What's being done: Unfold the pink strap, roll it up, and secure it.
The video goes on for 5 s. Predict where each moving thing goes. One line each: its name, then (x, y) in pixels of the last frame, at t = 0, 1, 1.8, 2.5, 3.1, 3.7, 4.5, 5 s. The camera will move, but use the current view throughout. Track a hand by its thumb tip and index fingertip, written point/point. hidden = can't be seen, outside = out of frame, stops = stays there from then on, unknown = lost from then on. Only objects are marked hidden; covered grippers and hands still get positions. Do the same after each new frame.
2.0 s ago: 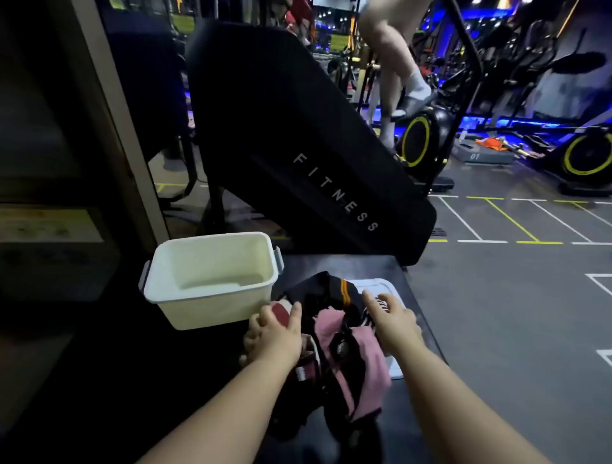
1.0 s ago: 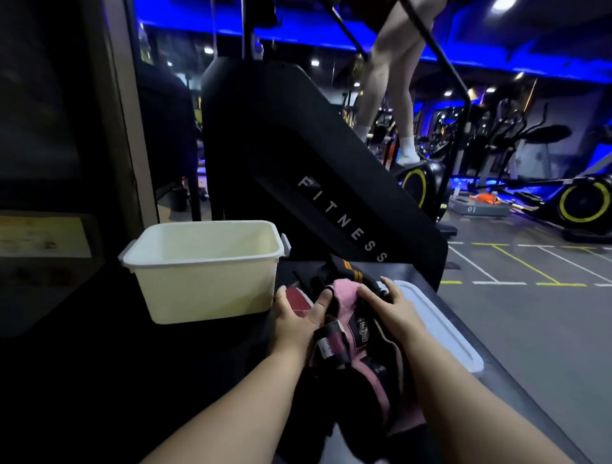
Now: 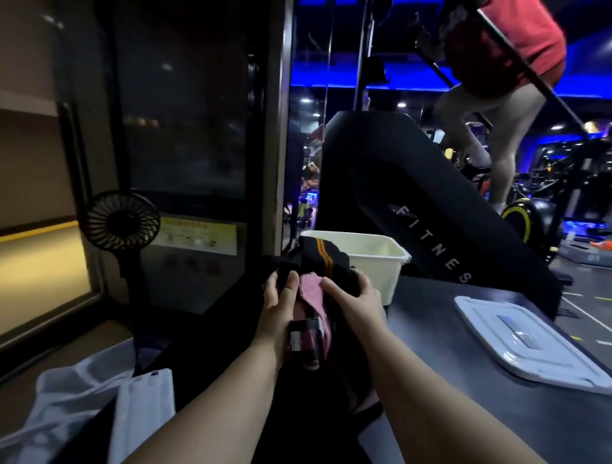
bundle of mixed wrist straps: (318, 301) (302, 309) (308, 314) stops
pink and black wrist strap: (325, 330) (330, 346) (384, 391) (410, 424) outside outside outside outside
left hand: (296, 274)/(280, 269) (316, 328)/(297, 298) (367, 367)/(345, 343) (370, 370)/(361, 372) (446, 396)/(454, 404) (486, 420)/(488, 424) (502, 417)/outside (519, 431)/(520, 438)
right hand: (321, 278)/(345, 268) (338, 344)/(346, 334) (411, 354)/(404, 373) (424, 392)/(425, 390) (498, 389)/(468, 418) (497, 402)/(493, 411) (553, 399)/(525, 375) (532, 420)/(519, 361)

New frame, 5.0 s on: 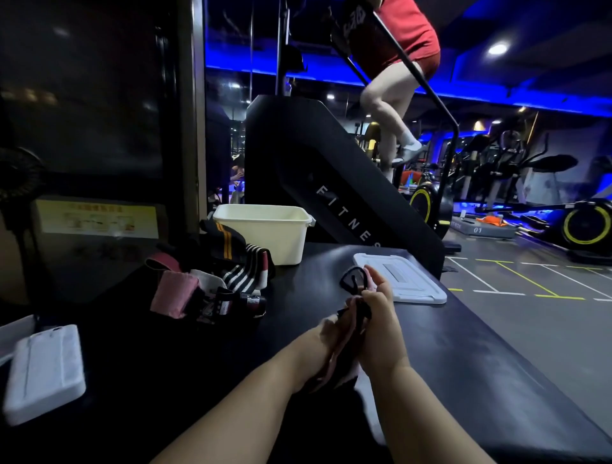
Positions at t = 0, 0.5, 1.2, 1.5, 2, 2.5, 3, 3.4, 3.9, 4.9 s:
pink and black wrist strap: (346, 344) (352, 347) (329, 360) (309, 363) (299, 371) (313, 375) (337, 374) (343, 375) (344, 388) (334, 389)
left hand: (353, 310)/(362, 321) (371, 321)/(352, 324) (351, 330)/(318, 309) (306, 322)/(296, 327) (288, 326)/(287, 313) (279, 343)/(293, 338) (265, 396)/(295, 345) (300, 348)/(297, 348) (296, 380)/(274, 372) (293, 383)/(269, 370)
right hand: (357, 299)/(357, 267) (364, 292)/(368, 288) (360, 297)/(364, 305) (361, 322)/(369, 317) (370, 353)/(367, 344) (388, 358)/(382, 348) (401, 353)/(405, 346) (395, 358)/(404, 340) (428, 369)/(435, 351) (354, 368)/(355, 346)

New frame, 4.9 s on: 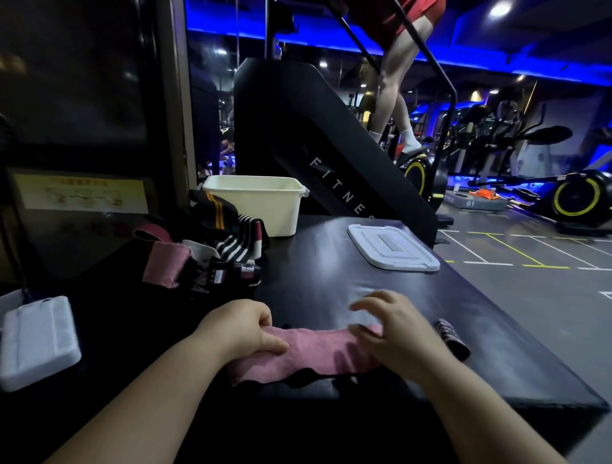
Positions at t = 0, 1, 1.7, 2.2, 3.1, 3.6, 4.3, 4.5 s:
pink and black wrist strap: (330, 351) (331, 348) (324, 348) (322, 344) (319, 344) (318, 344) (317, 344) (324, 343)
left hand: (289, 346)/(265, 335) (251, 335)/(235, 334) (219, 343)/(210, 337) (211, 333)/(189, 326) (191, 324)/(164, 301) (189, 334)/(174, 298) (165, 322)/(155, 315) (164, 315)/(154, 308)
right hand: (349, 330)/(350, 310) (282, 349)/(276, 318) (282, 349)/(284, 319) (251, 357)/(244, 328) (236, 354)/(232, 322) (205, 362)/(205, 331) (207, 361)/(202, 332) (207, 350)/(207, 327)

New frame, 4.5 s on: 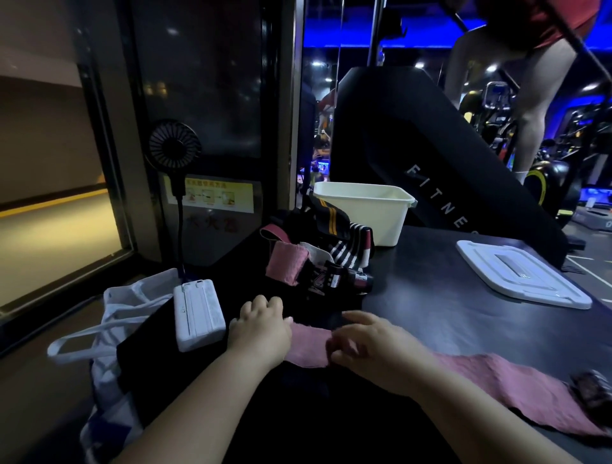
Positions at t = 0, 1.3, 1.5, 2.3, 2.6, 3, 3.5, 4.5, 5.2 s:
pink and black wrist strap: (435, 368) (343, 355) stops
pink and black wrist strap: (286, 262) (298, 260) (299, 259) (280, 255) (279, 258) (275, 259) (276, 262) (265, 253) (279, 253)
left hand: (289, 310)/(278, 302) (294, 252)/(285, 252) (288, 249)/(285, 251) (269, 246)/(267, 245) (265, 249)/(262, 248) (262, 249)/(260, 249) (260, 250)/(258, 252) (258, 246)/(240, 249) (270, 241)/(257, 244)
right hand: (331, 352)/(326, 329) (311, 254)/(316, 245) (310, 256)/(317, 251) (285, 235)/(285, 228) (281, 242)/(283, 239) (279, 242)/(282, 239) (279, 241)/(283, 239) (286, 227)/(287, 228) (288, 246)/(294, 248)

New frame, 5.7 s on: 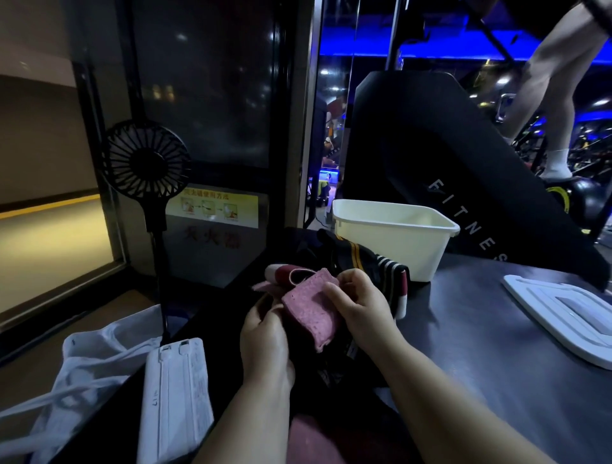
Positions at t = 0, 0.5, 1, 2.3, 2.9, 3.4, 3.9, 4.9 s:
bundle of mixed wrist straps: (346, 273) (346, 273) (346, 273) (337, 297) (327, 287) (322, 272) (319, 265) (321, 270)
pink and black wrist strap: (314, 306) (318, 304) (318, 305) (434, 242) (380, 307) (362, 285) (359, 277) (389, 279)
left hand: (282, 306)/(283, 285) (287, 296)/(295, 273) (297, 280)/(303, 279) (334, 321)/(333, 307) (344, 296)/(303, 278) (335, 277)/(302, 263) (330, 267)/(298, 258) (344, 287)/(324, 267)
right hand: (321, 285)/(331, 286) (317, 283)/(331, 283) (312, 296)/(325, 255) (445, 221)/(442, 226) (371, 293)/(390, 301) (358, 277)/(378, 280) (351, 267)/(371, 269) (391, 267)/(410, 273)

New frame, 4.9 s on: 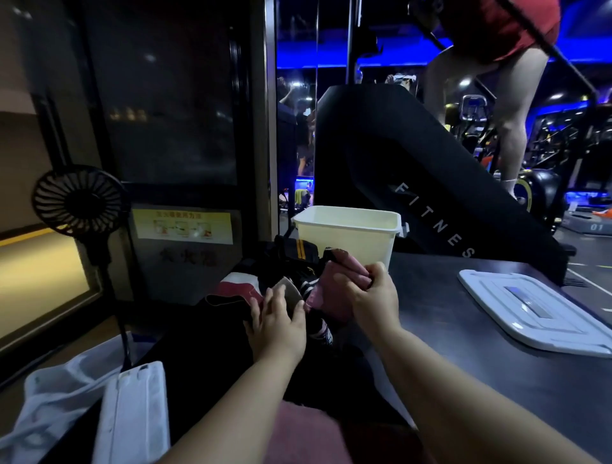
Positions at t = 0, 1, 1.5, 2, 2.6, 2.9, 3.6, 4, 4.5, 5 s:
bundle of mixed wrist straps: (275, 284) (293, 291) stops
pink and black wrist strap: (338, 287) (452, 364) (421, 349) (421, 371) (464, 416) (502, 434) (525, 436) (549, 445) (557, 445) (545, 441)
left hand: (298, 298)/(280, 281) (462, 367)/(408, 333) (424, 359)/(363, 320) (429, 385)/(370, 348) (485, 389)/(405, 326) (522, 424)/(484, 418) (478, 420)/(466, 392) (448, 407)/(463, 380) (488, 439)/(482, 398) (483, 434)/(482, 403)
right hand: (339, 275)/(357, 279) (455, 336)/(458, 338) (463, 414)/(464, 363) (520, 426)/(519, 387) (573, 448)/(547, 393) (581, 436)/(586, 426) outside outside outside (565, 440)/(550, 413)

